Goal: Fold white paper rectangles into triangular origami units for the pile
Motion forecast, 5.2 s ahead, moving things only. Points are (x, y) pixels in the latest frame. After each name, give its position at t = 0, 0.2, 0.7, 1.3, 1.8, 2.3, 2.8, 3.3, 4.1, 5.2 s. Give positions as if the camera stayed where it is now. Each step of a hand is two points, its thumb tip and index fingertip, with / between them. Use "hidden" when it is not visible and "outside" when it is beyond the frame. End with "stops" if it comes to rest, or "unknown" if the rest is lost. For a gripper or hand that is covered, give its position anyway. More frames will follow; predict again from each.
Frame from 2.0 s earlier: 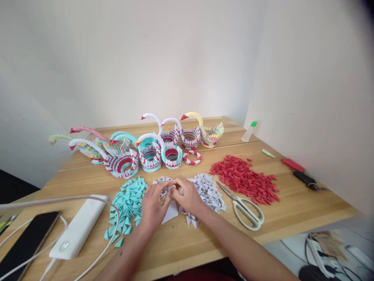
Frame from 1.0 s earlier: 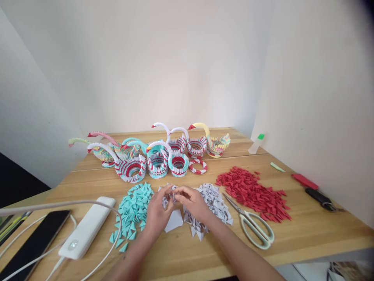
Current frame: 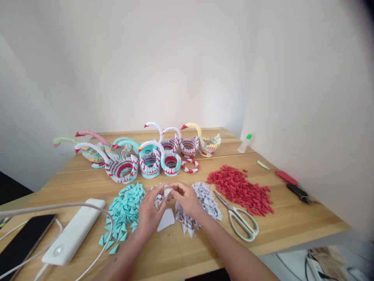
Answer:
left hand: (165, 196)/(164, 185) (164, 194)/(162, 181) (166, 195)/(169, 192) (164, 195)/(166, 201) (165, 193)/(164, 202) (165, 195)/(166, 200) (165, 197)/(167, 201) (168, 195)/(166, 199) (167, 194)/(168, 197) (167, 194)/(166, 202)
right hand: (171, 191)/(168, 187) (172, 190)/(170, 189) (171, 194)/(165, 185) (169, 192)/(166, 193) (167, 193)/(169, 195) (168, 193)/(168, 195) (168, 194)/(167, 195) (169, 192)/(170, 194) (171, 189)/(170, 191) (169, 193)/(168, 195)

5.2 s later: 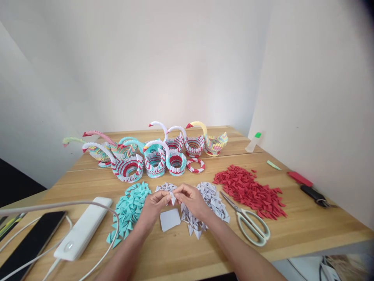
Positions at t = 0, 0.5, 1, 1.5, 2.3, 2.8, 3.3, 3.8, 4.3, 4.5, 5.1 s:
left hand: (172, 194)/(172, 202) (170, 195)/(170, 201) (170, 193)/(170, 202) (171, 191)/(173, 200) (172, 195)/(174, 198) (170, 192)/(170, 203) (171, 194)/(172, 195) (172, 196)/(174, 197) (173, 197)/(175, 199) (170, 193)/(172, 199) (169, 192)/(171, 189)

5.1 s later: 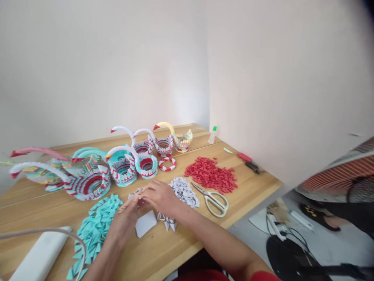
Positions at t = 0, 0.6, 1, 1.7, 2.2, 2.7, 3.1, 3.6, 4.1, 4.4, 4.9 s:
white-handled scissors: (210, 197) (209, 198) (189, 212) (171, 215) (174, 218) (169, 218) (167, 215) (170, 217) (169, 214) stops
right hand: (143, 199)/(142, 199) (215, 202)/(210, 197) (192, 215)/(184, 205) (178, 219)/(167, 210) (175, 221)/(164, 211) (173, 221)/(161, 211) (173, 218)/(162, 206) (173, 220)/(163, 211) (174, 219)/(163, 209) stops

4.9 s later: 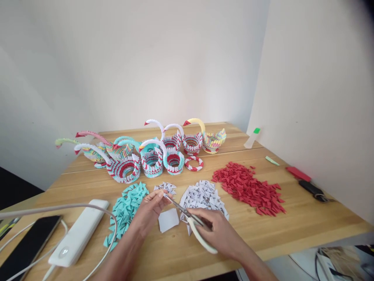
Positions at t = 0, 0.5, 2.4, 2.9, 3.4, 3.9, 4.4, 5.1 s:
small folded white paper piece: (167, 196) (167, 197) (167, 197) (161, 195) (168, 201) (172, 205) (175, 204) (178, 205)
white-handled scissors: (192, 219) (191, 219) (247, 215) stops
left hand: (164, 192)/(166, 192) (164, 191)/(167, 193) (164, 196)/(167, 197) (161, 191)/(163, 203) (165, 195)/(166, 206) (169, 200)/(169, 211) (173, 202)/(171, 213) (176, 207)/(179, 210)

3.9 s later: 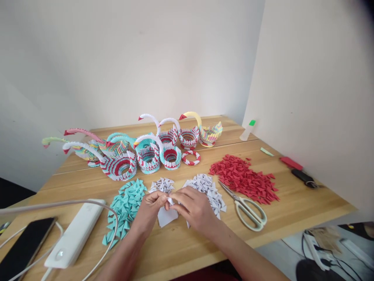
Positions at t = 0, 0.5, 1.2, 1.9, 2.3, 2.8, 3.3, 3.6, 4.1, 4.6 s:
small folded white paper piece: (170, 201) (173, 199) (177, 200) (176, 200) (176, 202) (177, 205) (178, 199) (171, 195) (166, 194) (170, 196)
white-handled scissors: (243, 205) (243, 205) (243, 205) (243, 205) (243, 205) (243, 205) (243, 205) (243, 205) (240, 204) (203, 224)
left hand: (167, 196)/(167, 206) (172, 198)/(170, 209) (175, 202)/(177, 206) (173, 202)/(177, 202) (174, 203)/(178, 201) (174, 204)/(179, 204) (170, 198)/(178, 197) (168, 193)/(173, 193) (166, 191)/(168, 190) (166, 192)/(172, 193)
right hand: (173, 204)/(168, 197) (177, 203)/(171, 198) (180, 202)/(177, 199) (179, 203)/(178, 198) (181, 200)/(180, 202) (182, 204)/(180, 206) (182, 201)/(178, 204) (186, 207)/(182, 204) (248, 211)/(242, 201) (209, 232)/(197, 218)

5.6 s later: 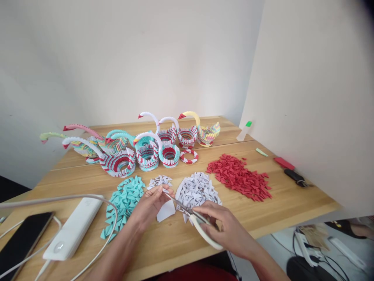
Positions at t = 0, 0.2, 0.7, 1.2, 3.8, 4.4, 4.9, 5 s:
small folded white paper piece: (168, 195) (167, 193) (168, 194) (163, 188) hidden hidden hidden hidden
white-handled scissors: (197, 219) (196, 218) (195, 217) (217, 216) (239, 201) stops
right hand: (202, 224)/(192, 212) (202, 222)/(191, 209) (201, 223)/(191, 212) (220, 214)/(210, 201) (168, 213)/(167, 212) (165, 217)/(171, 219) stops

